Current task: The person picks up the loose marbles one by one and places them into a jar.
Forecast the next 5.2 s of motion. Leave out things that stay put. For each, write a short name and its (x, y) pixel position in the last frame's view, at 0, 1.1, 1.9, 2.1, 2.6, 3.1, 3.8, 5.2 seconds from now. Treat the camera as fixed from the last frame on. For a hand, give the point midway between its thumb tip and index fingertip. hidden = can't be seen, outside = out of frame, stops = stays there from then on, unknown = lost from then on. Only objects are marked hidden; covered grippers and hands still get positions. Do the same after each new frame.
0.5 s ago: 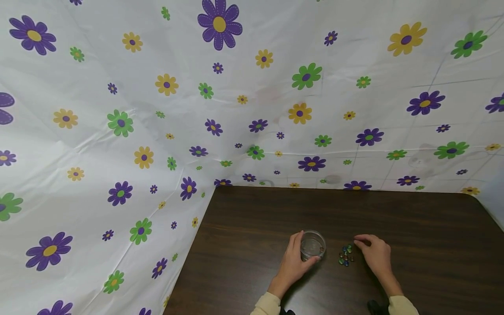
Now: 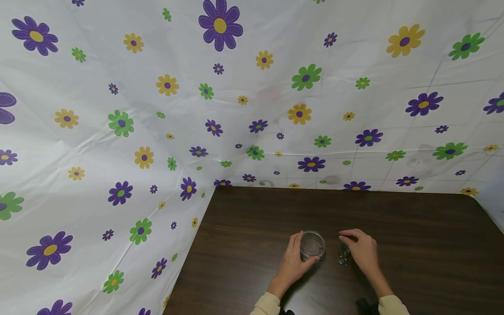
small glass marble: (339, 235) (320, 239) (318, 238) (318, 238) (318, 238) hidden hidden hidden
right hand: (344, 237) (325, 240) (323, 240) (323, 240) (322, 240) (324, 239) (342, 238) (353, 242)

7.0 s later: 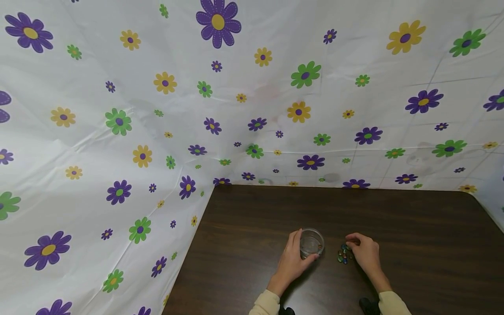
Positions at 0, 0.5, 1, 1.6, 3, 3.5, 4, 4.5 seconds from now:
small glass marble: (346, 241) (346, 240) (347, 239) (348, 235) (317, 235) (313, 238) (312, 238) hidden
right hand: (352, 242) (352, 241) (352, 241) (353, 238) (320, 237) (317, 240) (316, 241) (321, 239)

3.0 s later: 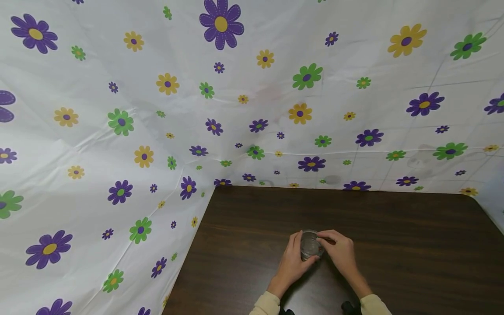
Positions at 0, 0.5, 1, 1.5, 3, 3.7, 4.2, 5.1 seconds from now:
right hand: (321, 239) (317, 241) (317, 242) (322, 240) (356, 257) (356, 259) stops

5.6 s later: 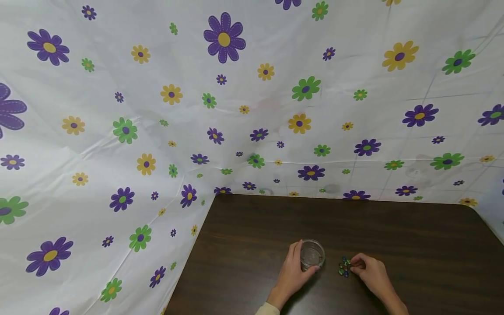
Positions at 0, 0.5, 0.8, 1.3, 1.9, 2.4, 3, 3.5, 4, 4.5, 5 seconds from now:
small glass marble: (350, 265) (352, 255) (348, 249) (334, 247) (326, 249) (323, 250) (322, 251) hidden hidden hidden hidden
right hand: (356, 269) (357, 258) (353, 251) (340, 249) (331, 252) (327, 253) (327, 253) (339, 249) (345, 249) (355, 253) (356, 259)

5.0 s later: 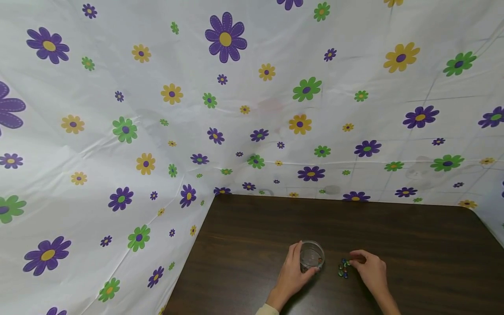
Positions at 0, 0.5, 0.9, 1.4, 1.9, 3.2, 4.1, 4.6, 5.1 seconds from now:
small glass marble: (348, 262) (348, 262) (348, 262) (348, 260) (348, 259) (351, 255) (334, 249) (325, 249) (319, 251)
right hand: (355, 260) (355, 262) (355, 262) (353, 262) (353, 263) (357, 257) (339, 250) (329, 250) (324, 252)

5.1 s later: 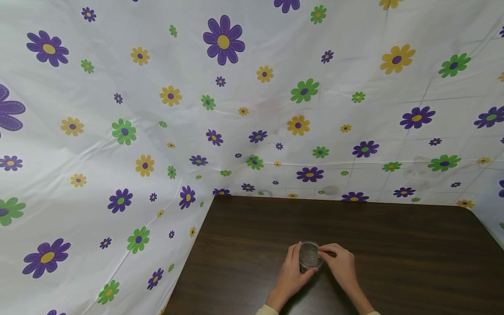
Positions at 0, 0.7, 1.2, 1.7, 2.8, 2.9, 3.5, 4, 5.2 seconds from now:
right hand: (323, 252) (321, 252) (322, 253) (325, 251) (351, 257) (352, 258) (351, 258) (347, 257) (346, 259)

